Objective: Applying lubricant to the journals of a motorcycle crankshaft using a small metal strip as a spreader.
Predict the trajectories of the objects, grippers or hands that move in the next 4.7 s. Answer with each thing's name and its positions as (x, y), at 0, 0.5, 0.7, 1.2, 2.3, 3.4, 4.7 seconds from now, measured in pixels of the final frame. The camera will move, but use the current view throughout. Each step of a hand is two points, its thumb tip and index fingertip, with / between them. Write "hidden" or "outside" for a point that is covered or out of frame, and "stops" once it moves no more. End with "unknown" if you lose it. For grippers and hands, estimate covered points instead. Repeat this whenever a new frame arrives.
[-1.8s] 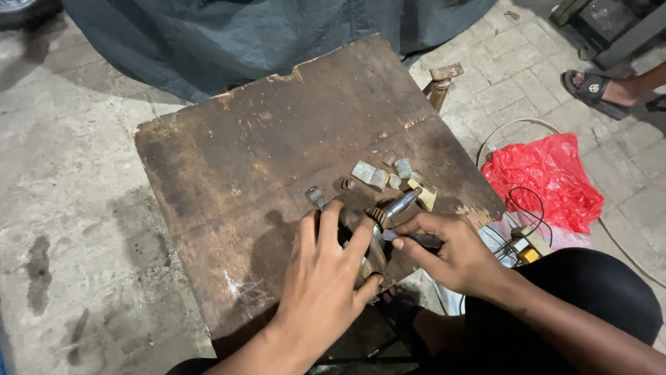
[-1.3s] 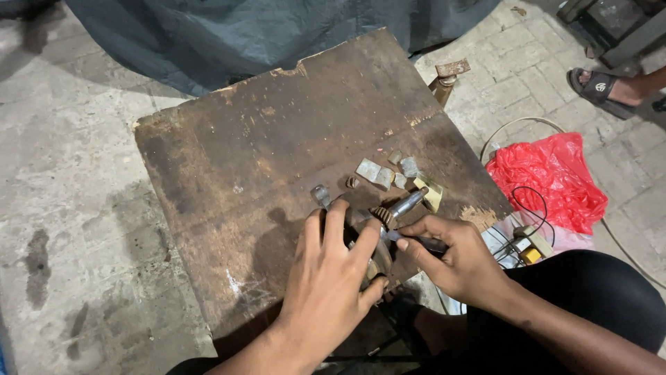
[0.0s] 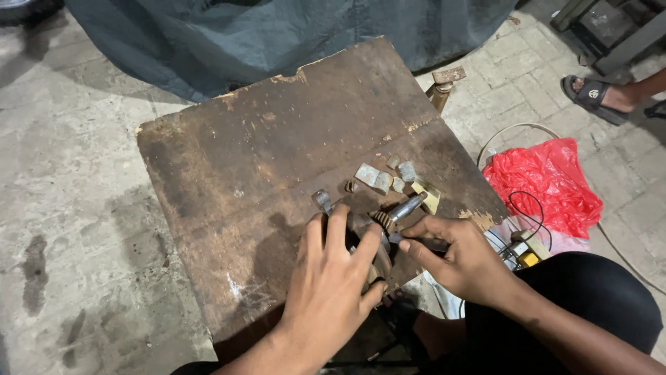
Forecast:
small metal strip: (418, 243) (422, 242) (423, 241) (431, 230) (421, 245) (421, 247) (439, 225)
right hand: (410, 249)/(408, 247) (411, 254)/(410, 247) (414, 250)/(411, 242) (421, 244)/(414, 235) (412, 253)/(412, 248) (409, 256)/(411, 250) (430, 234)/(424, 228)

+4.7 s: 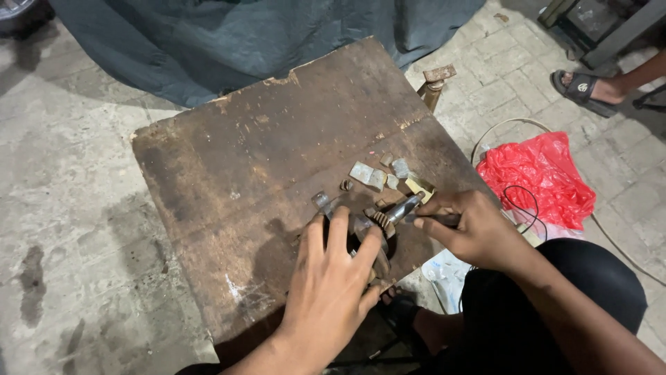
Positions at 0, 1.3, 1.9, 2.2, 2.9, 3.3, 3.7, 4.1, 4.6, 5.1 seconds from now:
small metal strip: (433, 220) (432, 224) (420, 240) (423, 234) (433, 226) (424, 242) (445, 227) (443, 212) (422, 245) (419, 245)
left hand: (372, 290)/(374, 233) (375, 294)/(378, 239) (376, 295)/(378, 238) (375, 296)/(380, 241) (378, 295)/(377, 238) (385, 285)/(378, 236) (386, 278)/(375, 233) (385, 275)/(371, 228) (387, 278)/(376, 233) (386, 282)/(380, 234)
right hand: (424, 229)/(419, 223) (421, 234)/(416, 236) (411, 249)/(406, 245) (410, 245)/(409, 247) (424, 238)/(420, 231) (414, 257)/(404, 238) (433, 241)/(438, 228) (438, 224)/(421, 220) (411, 256)/(411, 242) (408, 255)/(406, 242)

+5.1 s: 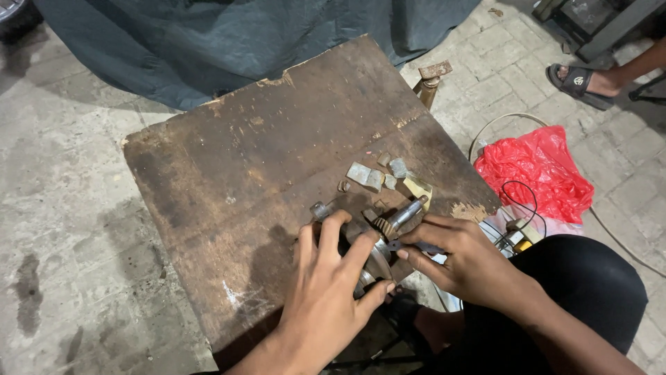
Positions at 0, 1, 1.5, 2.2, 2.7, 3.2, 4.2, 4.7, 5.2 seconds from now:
small metal strip: (416, 248) (417, 248) (419, 246) (420, 247) (439, 228) (420, 245) (419, 247) (417, 240) (426, 231)
left hand: (383, 286)/(375, 238) (385, 289)/(377, 242) (387, 289)/(378, 244) (387, 292)/(379, 249) (384, 293)/(379, 248) (382, 295)/(379, 248) (382, 296)/(378, 247) (382, 297)/(373, 228) (382, 299)/(371, 224)
right hand: (405, 258)/(402, 245) (407, 258)/(402, 245) (408, 258)/(408, 249) (411, 258)/(405, 251) (426, 247)/(421, 241) (410, 257)/(408, 250) (407, 258)/(403, 248) (410, 252)/(403, 249) (419, 242)/(413, 229)

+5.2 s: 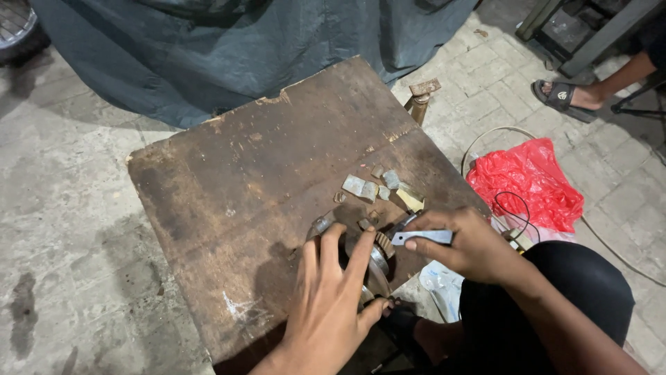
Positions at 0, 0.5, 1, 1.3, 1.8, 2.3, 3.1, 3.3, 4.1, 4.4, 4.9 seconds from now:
small metal strip: (423, 237) (415, 252) (414, 255) (417, 247) (428, 246) (418, 256) (412, 260) (413, 259) stops
left hand: (381, 305)/(369, 231) (384, 303)/(371, 239) (383, 302)/(373, 241) (384, 303)/(374, 240) (379, 305)/(372, 248) stops
right hand: (415, 248)/(409, 237) (409, 267)/(407, 259) (403, 269)/(402, 262) (403, 257)/(403, 255) (415, 256)/(417, 247) (410, 264)/(410, 252) (407, 265)/(410, 256) (409, 267)/(408, 256) (413, 265)/(417, 257) (412, 267)/(415, 259) (410, 269)/(413, 262)

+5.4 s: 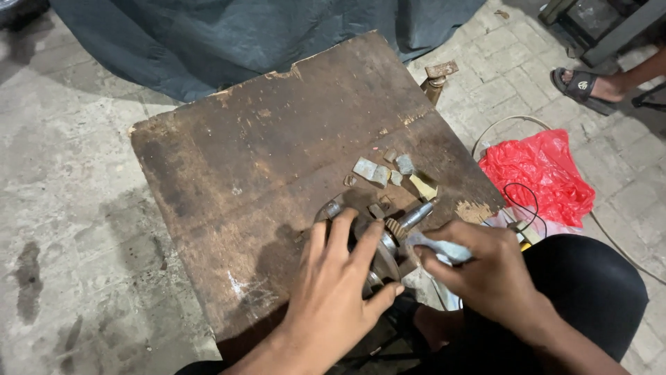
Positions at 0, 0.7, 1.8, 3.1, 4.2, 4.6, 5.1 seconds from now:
small metal strip: (439, 247) (424, 213) (420, 197) (442, 202) (436, 229) (432, 248) (432, 247)
left hand: (396, 285)/(377, 222) (377, 279)/(359, 216) (357, 284)/(356, 236) (386, 276)/(393, 241) (396, 269)/(388, 227) (397, 274)/(393, 235) (399, 275)/(395, 234)
right hand: (425, 256)/(426, 247) (419, 211)/(413, 209) (421, 195)/(418, 189) (430, 202)/(431, 200) (428, 235)/(421, 228) (423, 249)/(420, 237) (417, 255)/(428, 242)

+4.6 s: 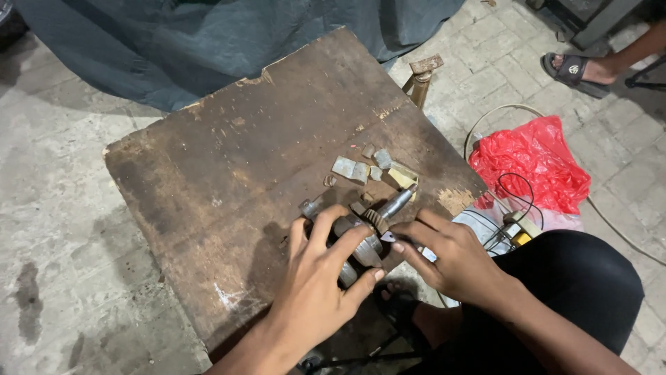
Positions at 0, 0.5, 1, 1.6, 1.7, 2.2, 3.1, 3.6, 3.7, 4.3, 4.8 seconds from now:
small metal strip: (409, 245) (410, 244) (412, 243) (410, 237) (410, 236) (410, 234) (411, 237) (411, 238) (412, 235) (421, 230) (408, 238)
right hand: (401, 247)/(397, 235) (396, 252)/(406, 239) (403, 256)/(410, 242) (400, 252)/(403, 244) (400, 251)/(402, 243) (397, 253)/(401, 245) (398, 252)/(404, 246) (399, 253)/(405, 247) (400, 252)/(405, 246) (408, 244)/(414, 239) (397, 255)/(403, 248)

